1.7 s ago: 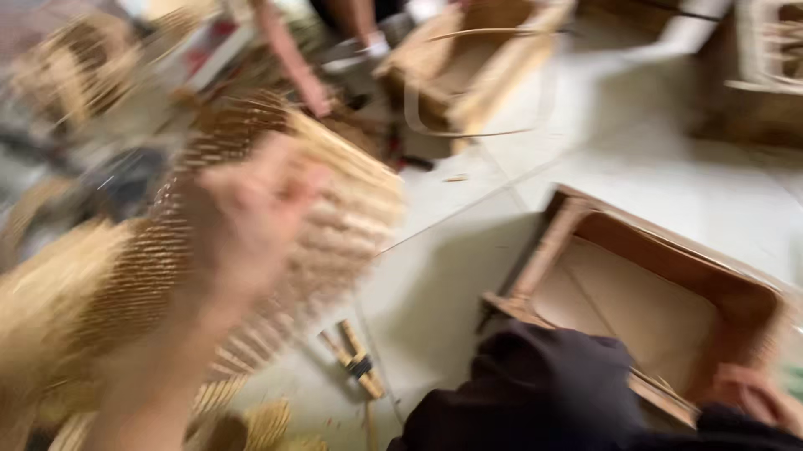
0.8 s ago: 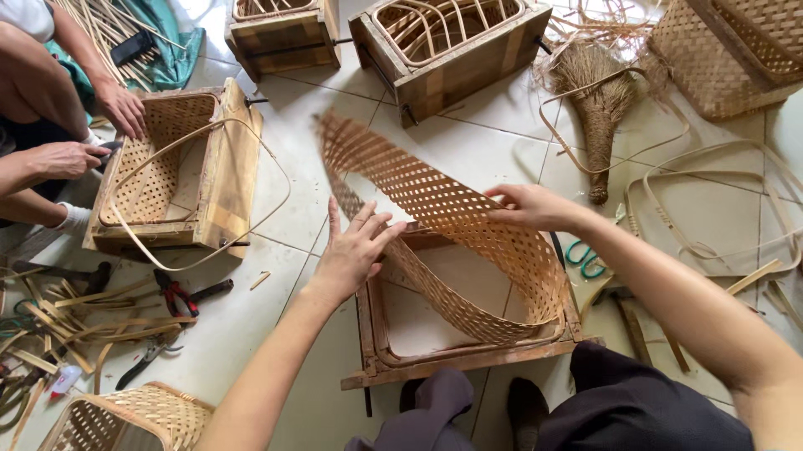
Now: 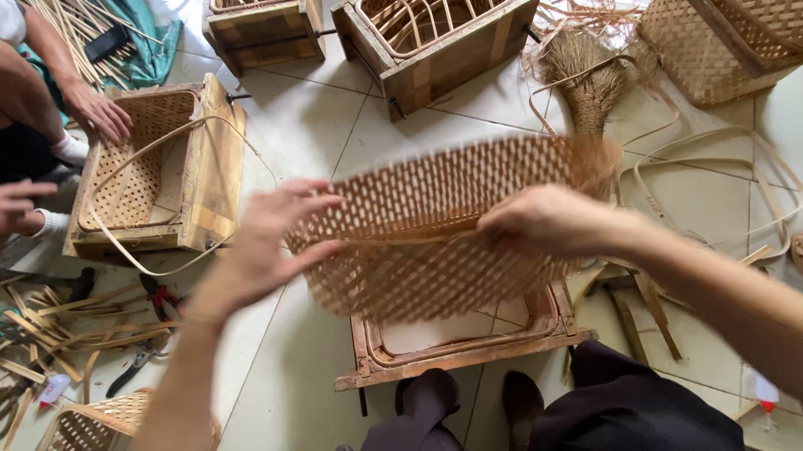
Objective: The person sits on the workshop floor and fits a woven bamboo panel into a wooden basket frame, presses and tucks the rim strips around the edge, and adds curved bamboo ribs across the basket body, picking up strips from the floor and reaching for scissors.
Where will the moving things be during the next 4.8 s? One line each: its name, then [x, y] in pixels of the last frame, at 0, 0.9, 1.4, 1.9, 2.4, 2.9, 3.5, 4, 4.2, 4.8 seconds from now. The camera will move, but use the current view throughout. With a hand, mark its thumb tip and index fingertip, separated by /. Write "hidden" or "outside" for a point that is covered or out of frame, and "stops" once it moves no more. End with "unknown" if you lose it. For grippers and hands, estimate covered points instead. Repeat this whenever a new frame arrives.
woven bamboo panel loop: [445, 225] [484, 316] [498, 304] [491, 296] [497, 285] [488, 287] [469, 282] [458, 289] [461, 282] [460, 277]
left hand: [341, 254]/[342, 200] [494, 415]/[502, 379] [488, 390]/[502, 372] [460, 322]/[469, 305] [477, 337]/[484, 326] [454, 330]/[473, 311] [467, 356]/[456, 325] [449, 370]/[449, 353] [451, 377]/[450, 361] [447, 364]/[445, 343]
right hand: [488, 244]/[485, 246] [561, 416]/[542, 379] [555, 397]/[522, 370] [519, 325]/[492, 301] [536, 338]/[514, 324] [534, 339]/[501, 294] [499, 342]/[472, 298] [493, 364]/[480, 354] [499, 369]/[488, 361] [489, 347]/[473, 332]

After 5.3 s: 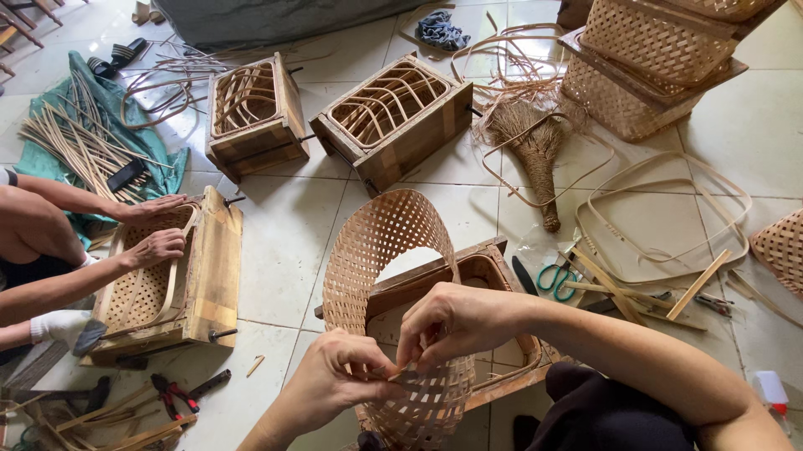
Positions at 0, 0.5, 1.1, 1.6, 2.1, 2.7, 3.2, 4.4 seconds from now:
woven bamboo panel loop: [398, 311] [405, 310] [407, 304] [412, 293] [417, 289] [413, 282] [408, 282] [423, 316]
left hand: [400, 390]/[392, 381] [390, 378]/[394, 360] [396, 367]/[395, 342] [416, 350]/[421, 337] [427, 350]/[429, 336] [440, 355]/[450, 331] [441, 366]/[450, 352] [410, 314]/[404, 282]
right hand: [422, 372]/[402, 366] [425, 361]/[407, 351] [434, 362]/[416, 350] [446, 346]/[434, 334] [452, 349]/[442, 339] [469, 346]/[463, 328] [463, 356]/[462, 349] [431, 301]/[432, 300]

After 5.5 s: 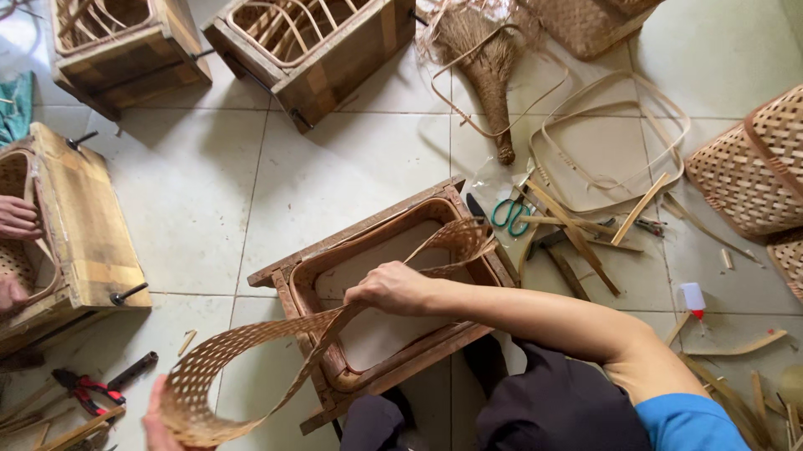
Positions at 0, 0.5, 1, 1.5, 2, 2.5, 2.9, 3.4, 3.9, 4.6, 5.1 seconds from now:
woven bamboo panel loop: [333, 326] [375, 289] [384, 280] [391, 290] [384, 287] [380, 279] [379, 281] [380, 281] [378, 279] [383, 281] [372, 287]
left hand: [146, 395]/[172, 367] [274, 339]/[247, 322] [303, 322]/[288, 300] [324, 297]/[305, 303] [369, 309]/[349, 267] [363, 294]/[365, 281] [367, 294]/[368, 283] [380, 286]/[368, 255] [339, 266]/[324, 244] [295, 269]/[281, 236] [390, 326]/[400, 306]
right hand: [355, 305]/[349, 304] [390, 280]/[382, 274] [402, 266]/[386, 264] [386, 284]/[388, 286] [377, 288]/[378, 284] [452, 213]/[455, 191] [458, 257]/[452, 228] [462, 262]/[450, 234] [424, 253]/[426, 231] [365, 252]/[357, 241] [492, 322]/[461, 280]

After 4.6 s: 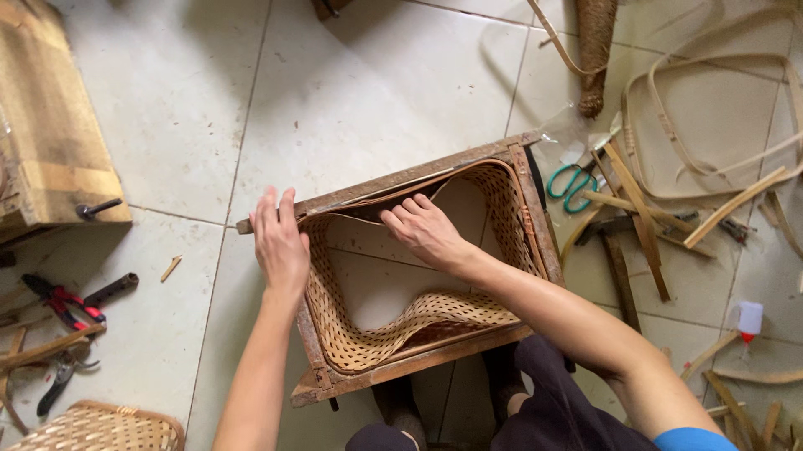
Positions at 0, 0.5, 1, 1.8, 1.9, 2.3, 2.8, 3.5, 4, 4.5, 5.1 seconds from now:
woven bamboo panel loop: [417, 269] [402, 273] [405, 268] [396, 271] [397, 273] [386, 276] stops
left hand: [309, 234]/[294, 193] [417, 324]/[431, 304] [355, 361]/[362, 339] [313, 371]/[316, 373] [312, 369]/[306, 375] [417, 345]/[429, 315] [421, 336]/[429, 312] [365, 195]/[366, 178] [361, 192]/[366, 174] [388, 215]/[365, 181] [379, 190]/[368, 178]
right hand: [399, 229]/[391, 214] [541, 347]/[513, 287] [443, 334]/[428, 307] [423, 328]/[406, 313] [421, 338]/[406, 326] [495, 368]/[460, 303] [518, 337]/[523, 323] [385, 256]/[387, 256] [393, 206]/[390, 196] [378, 193]/[379, 187] [383, 247]/[389, 238]

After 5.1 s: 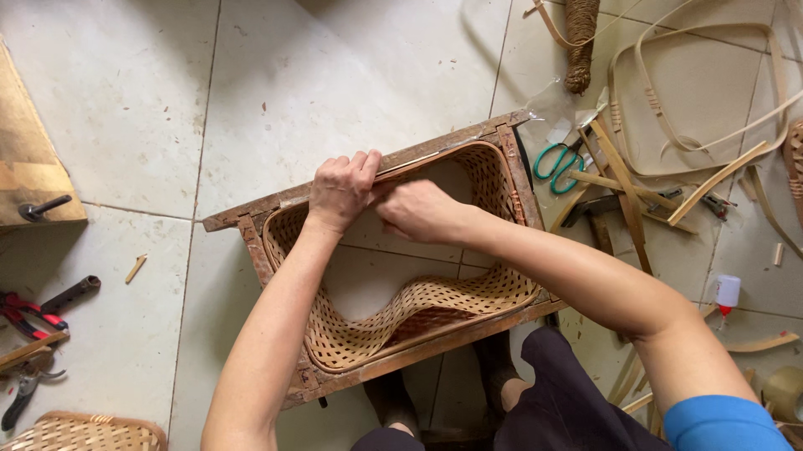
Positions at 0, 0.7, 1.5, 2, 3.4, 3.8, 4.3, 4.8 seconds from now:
woven bamboo panel loop: [399, 259] [396, 255] [388, 264] [374, 279] [388, 262] [338, 341] stops
rectangular bamboo rim hoop: [600, 13] [600, 13] [600, 13] [600, 13] [580, 10] outside [393, 220] [385, 287]
left hand: [380, 169]/[369, 158] [423, 267]/[400, 214] [422, 370]/[430, 326] [400, 377]/[409, 327] [418, 354]/[414, 315] [251, 171]/[315, 155] [454, 353]/[479, 321] [460, 312]/[463, 297]
right hand: [388, 228]/[393, 218] [375, 250]/[366, 246] [399, 328]/[383, 320] [473, 250]/[455, 238] [538, 69]/[541, 65] [496, 172]/[488, 165] [636, 67]/[545, 59] [437, 170]/[439, 160]

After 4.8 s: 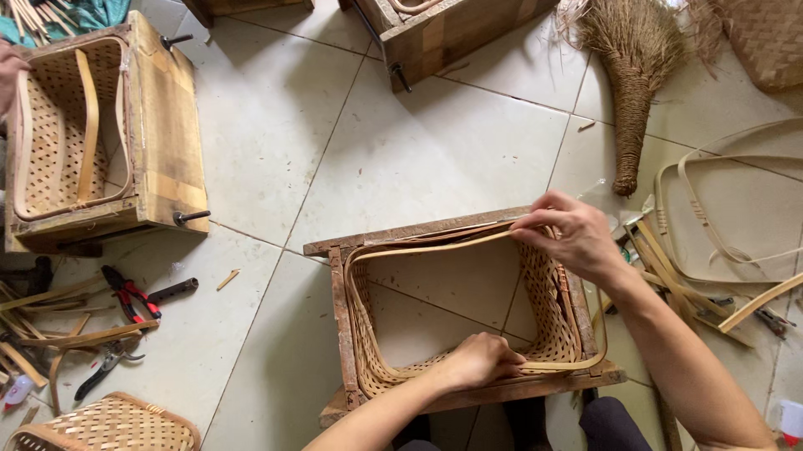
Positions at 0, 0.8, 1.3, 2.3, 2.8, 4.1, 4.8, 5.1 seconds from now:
rectangular bamboo rim hoop: [474, 313] [453, 307] [452, 310] [436, 317] [440, 305] [437, 298] stops
left hand: [517, 372]/[520, 360] [471, 364]/[474, 360] [518, 321]/[517, 287] [417, 293]/[416, 292] [416, 289]/[410, 289] [414, 275]/[414, 274] [401, 268]/[404, 277] [398, 261]/[401, 282]
right hand: [518, 239]/[519, 232] [504, 250]/[512, 244] [529, 249]/[518, 235] [520, 295]/[527, 275] [477, 314]/[465, 286] [440, 245]/[428, 247] [534, 294]/[525, 247] [542, 297]/[526, 258]

